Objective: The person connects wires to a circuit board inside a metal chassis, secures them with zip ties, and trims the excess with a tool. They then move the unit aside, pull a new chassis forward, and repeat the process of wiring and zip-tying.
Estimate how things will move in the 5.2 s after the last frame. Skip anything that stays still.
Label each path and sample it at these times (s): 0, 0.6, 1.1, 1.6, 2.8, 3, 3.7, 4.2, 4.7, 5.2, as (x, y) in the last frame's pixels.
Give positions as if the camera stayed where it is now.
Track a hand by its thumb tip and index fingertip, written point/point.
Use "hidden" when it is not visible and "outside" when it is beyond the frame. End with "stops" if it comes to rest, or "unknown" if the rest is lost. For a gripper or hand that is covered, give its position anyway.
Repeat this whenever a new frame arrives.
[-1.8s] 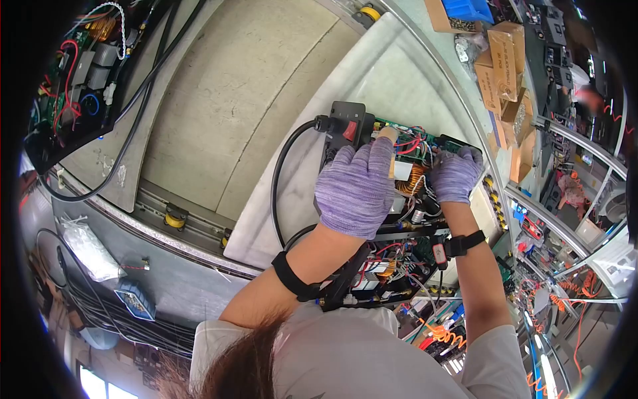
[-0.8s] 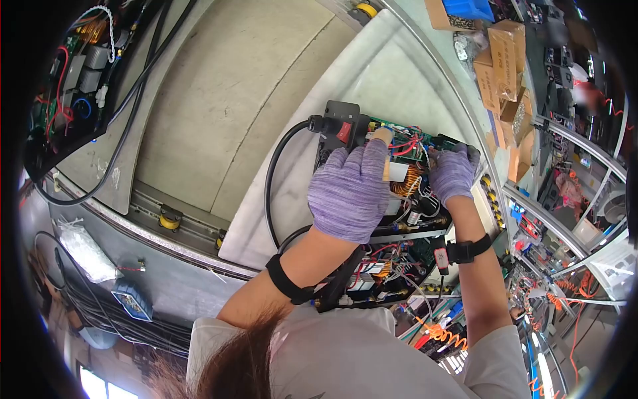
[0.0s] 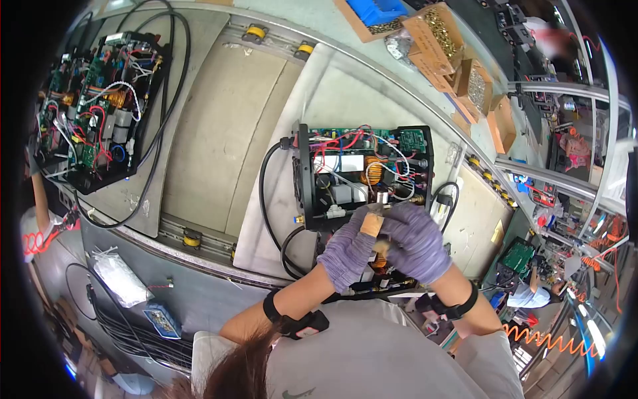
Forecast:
open black chassis with circuit board and power cord: (363, 173) (363, 173) (363, 173) (363, 172) (360, 168) (360, 169) (359, 167) (359, 166) (366, 169) (371, 153)
left hand: (376, 220)/(380, 211) (389, 243)/(387, 226) (384, 246)/(383, 235) (331, 201)/(309, 174) (318, 193)/(293, 168) (318, 194)/(293, 168) (318, 193)/(293, 167) (317, 193)/(294, 168) (319, 181)/(294, 161) (319, 201)/(301, 175)
right hand: (380, 245)/(377, 221) (409, 243)/(406, 230) (404, 248)/(406, 235) (415, 153)/(418, 146) (396, 148)/(395, 141) (396, 150)/(394, 143) (397, 152)/(393, 144) (397, 149)/(391, 144) (425, 165)/(426, 152) (443, 164)/(457, 138)

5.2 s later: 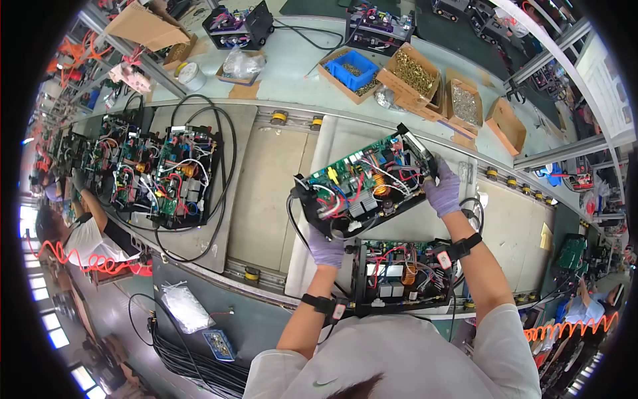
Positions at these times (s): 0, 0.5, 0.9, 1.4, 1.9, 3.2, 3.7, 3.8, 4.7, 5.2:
open black chassis with circuit board and power cord: (367, 186) (386, 205) stops
open black chassis with circuit board and power cord: (402, 273) (402, 273) (407, 279) (417, 295) (415, 286) stops
left hand: (338, 228)/(321, 211) (352, 266)/(327, 246) (365, 279)/(358, 275) (368, 307)/(357, 286) (369, 303)/(357, 282) (414, 329)/(407, 323) (419, 338)/(409, 337) (418, 334)/(408, 330) (394, 319)/(401, 309) (389, 303)/(379, 297)
right hand: (429, 178)/(434, 154) (455, 237)/(466, 215) (450, 269)/(448, 251) (460, 289)/(470, 267) (456, 301)/(468, 278) (466, 298)/(470, 281) (470, 304)/(475, 290) (465, 311)/(468, 296) (434, 335)/(431, 329) (432, 336)/(427, 335)

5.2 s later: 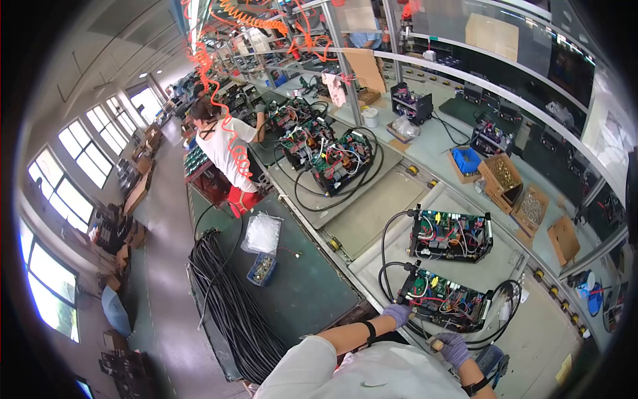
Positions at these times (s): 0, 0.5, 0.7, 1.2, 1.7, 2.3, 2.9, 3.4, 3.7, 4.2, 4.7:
left hand: (414, 315)/(409, 309) (414, 313)/(415, 306) (418, 299)/(420, 291) (412, 310)/(412, 309) (452, 322)/(454, 306) (461, 320)/(465, 312) (466, 323)/(471, 319) (470, 322)/(473, 322) stops
right hand: (433, 345)/(430, 342) (437, 345)/(434, 341) (433, 346)/(430, 344) (439, 343)/(435, 336) (449, 331)/(451, 325) (456, 336)/(460, 329) (471, 330)/(487, 316) stops

